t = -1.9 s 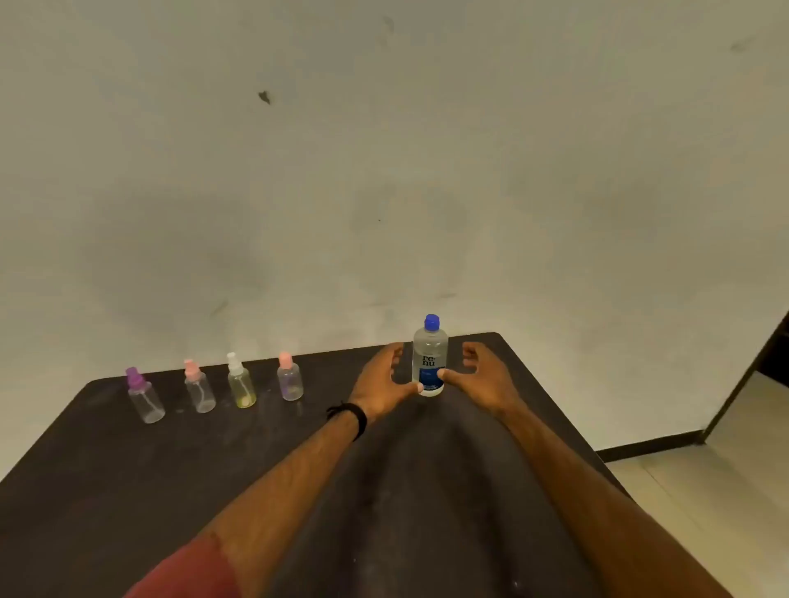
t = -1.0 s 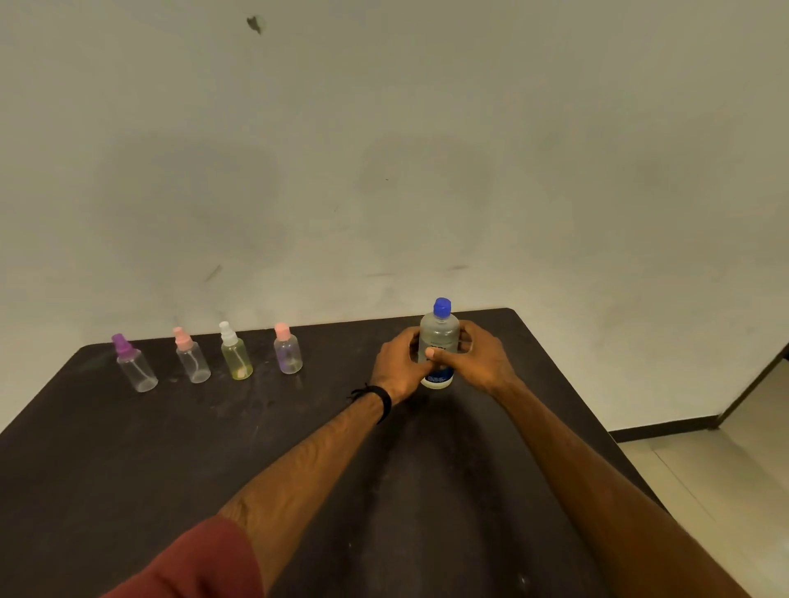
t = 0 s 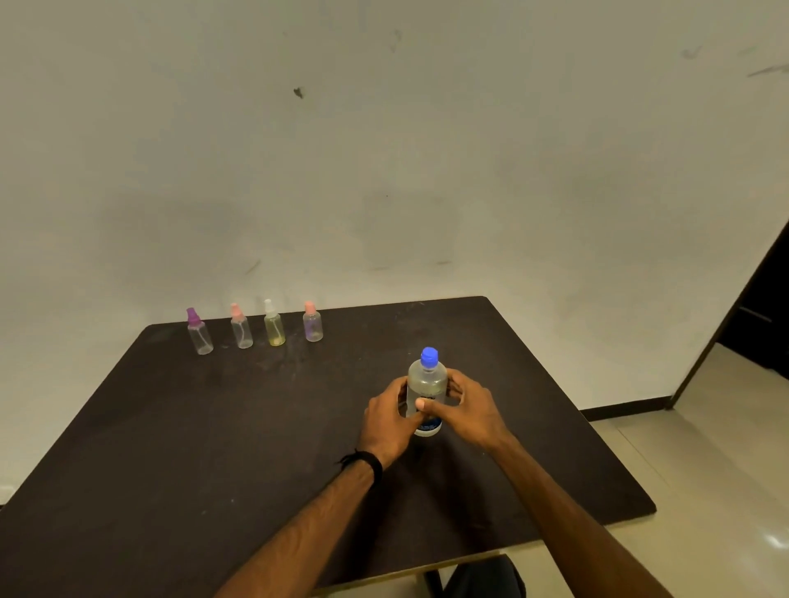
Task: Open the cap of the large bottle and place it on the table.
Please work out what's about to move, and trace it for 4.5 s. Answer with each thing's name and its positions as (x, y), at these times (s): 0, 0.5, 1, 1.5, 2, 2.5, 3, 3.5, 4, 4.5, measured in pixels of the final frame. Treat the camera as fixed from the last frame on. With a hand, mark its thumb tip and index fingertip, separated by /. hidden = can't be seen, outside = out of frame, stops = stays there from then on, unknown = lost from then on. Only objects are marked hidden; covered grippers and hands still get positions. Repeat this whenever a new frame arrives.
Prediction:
blue screw cap: (429, 356) (429, 356) (429, 359) (428, 353) (426, 354) (430, 362) (428, 353) (427, 355) (429, 345) (513, 414)
left hand: (430, 408)/(415, 379) (439, 409)/(411, 372) (446, 402)/(422, 374) stops
right hand: (418, 404)/(429, 372) (418, 390)/(440, 357) (407, 351)/(439, 351) (419, 363)/(423, 347) (422, 368)/(414, 342) (407, 358)/(440, 352) (419, 361)/(429, 354) (422, 374)/(413, 339) (427, 357)/(423, 346) (522, 428)/(518, 418)

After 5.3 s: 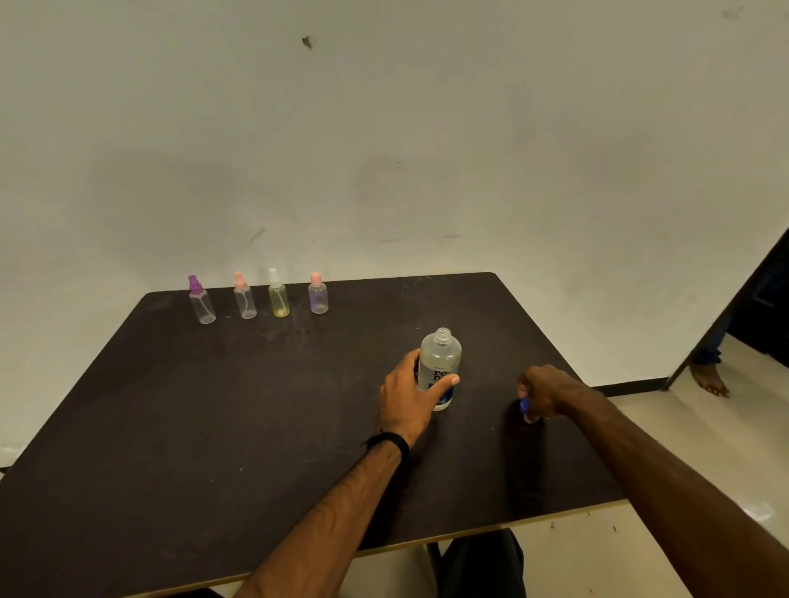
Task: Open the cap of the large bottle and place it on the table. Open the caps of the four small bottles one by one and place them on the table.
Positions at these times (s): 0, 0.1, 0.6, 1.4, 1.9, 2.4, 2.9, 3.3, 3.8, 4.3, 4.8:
small purple-tinted bottle: (318, 298) (318, 298) (318, 298) (318, 298) (317, 294) (315, 314) (287, 384) (292, 399) stops
pink screw cap: (316, 277) (316, 277) (316, 277) (316, 277) (315, 277) (313, 296) (283, 362) (289, 376) (282, 383) (277, 382) (279, 376)
left hand: (459, 376)/(427, 352) (459, 377)/(427, 352) (456, 382)/(419, 350) (316, 330)/(293, 310) (316, 302)/(310, 291) (312, 324)/(310, 314) (294, 388)/(288, 376) (293, 407)/(294, 392) (306, 406)/(294, 390) stops
right hand: (531, 420)/(525, 401) (527, 424)/(524, 399) (513, 378)/(531, 357) (323, 315)/(340, 305) (309, 299)/(320, 284) (307, 323)/(316, 306) (278, 395)/(287, 375) (265, 417)/(294, 378) (265, 377)/(295, 363) (279, 378)/(280, 370) (280, 390)/(267, 354)

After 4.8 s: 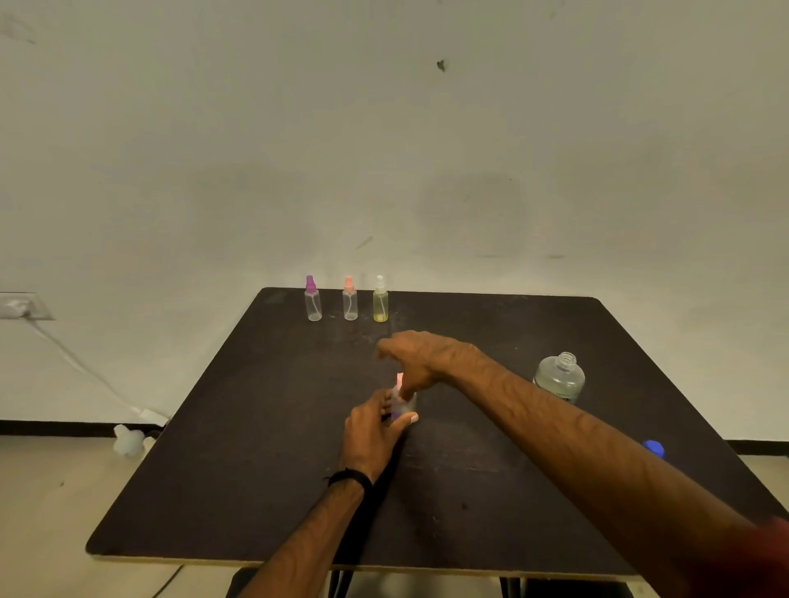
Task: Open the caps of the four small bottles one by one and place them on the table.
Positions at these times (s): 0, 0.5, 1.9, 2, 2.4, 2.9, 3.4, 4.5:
pink screw cap: (399, 380) (402, 374) (489, 416) (521, 438) (563, 483) (560, 474) (559, 477) hidden
left hand: (415, 413)/(401, 396) (416, 413)/(400, 391) (416, 414)/(397, 394) (417, 414)/(398, 394) (417, 415)/(398, 392) (418, 415)/(401, 395) (420, 416)/(401, 394) (360, 342)/(349, 327)
right hand: (399, 394)/(386, 357) (387, 390)/(404, 360) (488, 423)/(481, 414) (519, 443)/(515, 437) (556, 487)/(546, 469) (550, 481)/(540, 462) (538, 452)/(542, 439) (371, 302)/(387, 290)

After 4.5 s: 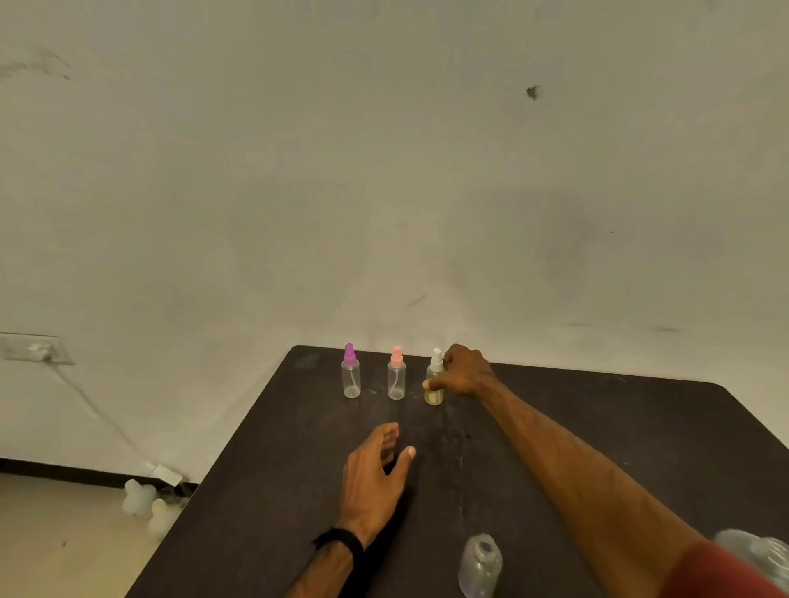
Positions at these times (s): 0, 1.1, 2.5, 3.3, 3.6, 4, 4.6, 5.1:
small yellow-tinted bottle: (434, 385) (398, 539) (402, 580) (402, 570) (402, 578) (403, 572) (403, 566) (400, 564)
white spray cap with tube: (436, 359) (402, 500) (401, 554) (399, 541) (398, 543) (399, 540) (431, 521) outside
left hand: (413, 449)/(397, 421) (431, 546)/(396, 500) (433, 589)/(413, 545) (434, 591)/(405, 531) (435, 591)/(410, 543) (435, 590)/(407, 530) (433, 591)/(414, 544) (431, 592)/(415, 559)
right hand: (425, 384)/(445, 367) (373, 510)/(409, 494) (400, 565)/(395, 532) (380, 548)/(405, 512) (379, 560)/(402, 506) (377, 549)/(403, 507) (420, 527)/(417, 513) outside

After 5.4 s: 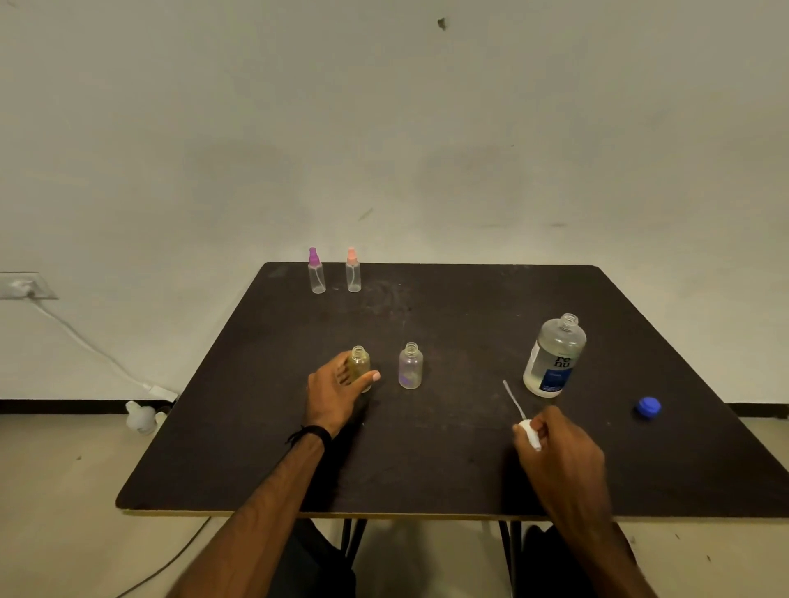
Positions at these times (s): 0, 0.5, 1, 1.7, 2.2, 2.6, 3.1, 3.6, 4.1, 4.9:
white spray cap with tube: (530, 433) (534, 437) (528, 436) (529, 437) (500, 409) stops
small clear bottle: (354, 276) (354, 276) (354, 276) (354, 276) (354, 276) (354, 276) (354, 276) (348, 278) (313, 307) (317, 386)
pink spray cap with tube: (351, 255) (351, 255) (351, 255) (351, 255) (351, 255) (351, 255) (351, 255) (347, 254) (313, 282) (311, 359)
left hand: (379, 376)/(365, 357) (378, 376)/(364, 356) (378, 375)/(363, 354) (378, 376)/(364, 358) (388, 384)/(359, 356) (313, 323)/(307, 322) (328, 301)/(317, 289) (338, 299)/(324, 283) (327, 310)/(315, 294) (331, 384)/(323, 375)
right hand: (514, 438)/(528, 427) (517, 439)/(534, 439) (513, 437)/(533, 435) (512, 441)/(535, 431) (527, 446)/(548, 425) (412, 269)/(425, 268) (346, 271)/(358, 251) (337, 273)/(349, 260) (302, 293)/(319, 285) (315, 364)/(306, 360)

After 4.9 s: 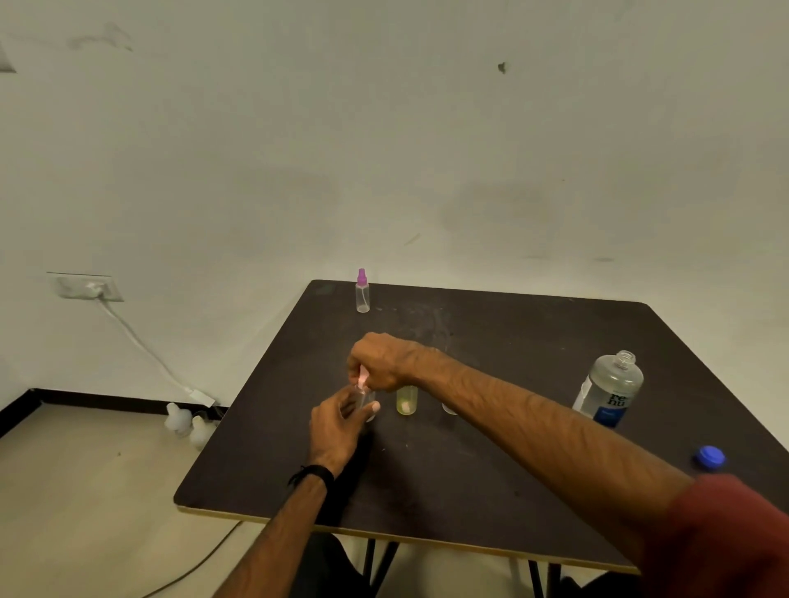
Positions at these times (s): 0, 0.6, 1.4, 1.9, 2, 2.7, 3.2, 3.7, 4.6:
small clear bottle: (365, 403) (355, 392) (353, 390) (352, 392) (353, 394) (352, 385) stops
pink spray cap with tube: (362, 376) (349, 361) (348, 358) (375, 340) (381, 336) (428, 306) (567, 480) (552, 481) (557, 479)
left hand: (379, 402)/(372, 393) (363, 397)/(352, 376) (362, 396)/(350, 371) (361, 398)/(347, 372) (362, 397)/(352, 375) (361, 399)/(353, 375) (364, 401)/(349, 375) (363, 402)/(347, 376) (365, 401)/(354, 375)
right hand: (366, 381)/(357, 377) (338, 370)/(350, 346) (332, 364)/(351, 346) (338, 365)/(349, 349) (344, 364)/(349, 354) (415, 310)/(418, 302) (549, 495)/(560, 475) (531, 494)/(546, 477) (538, 498)/(568, 460)

